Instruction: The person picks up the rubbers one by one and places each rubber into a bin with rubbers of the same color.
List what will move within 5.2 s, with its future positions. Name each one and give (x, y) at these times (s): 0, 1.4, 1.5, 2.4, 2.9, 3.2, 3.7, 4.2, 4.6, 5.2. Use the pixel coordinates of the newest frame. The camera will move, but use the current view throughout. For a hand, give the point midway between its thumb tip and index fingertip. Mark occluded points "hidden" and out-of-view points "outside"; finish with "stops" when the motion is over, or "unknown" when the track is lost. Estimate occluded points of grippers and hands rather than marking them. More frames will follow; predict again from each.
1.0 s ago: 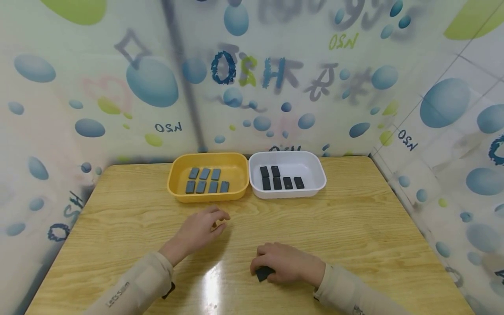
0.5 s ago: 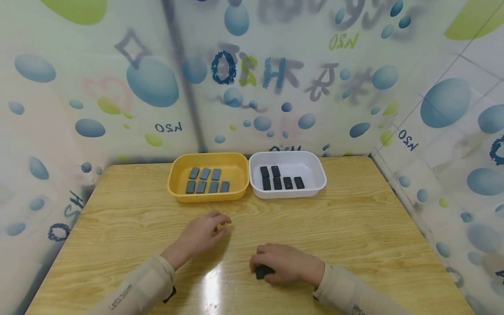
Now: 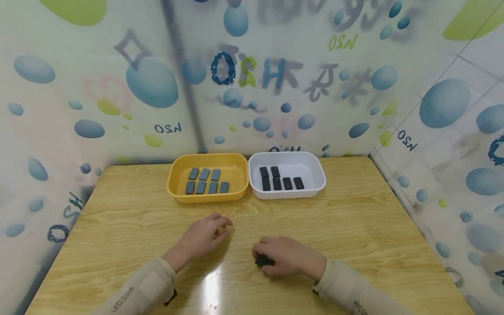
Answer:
black rubber: (264, 261) (279, 221) (279, 219) (287, 197) (287, 185) (287, 177) (288, 165) (286, 162) (283, 163) hidden
right hand: (256, 265) (269, 224) (270, 221) (278, 199) (280, 188) (280, 179) (282, 167) (282, 165) (279, 166) (279, 170)

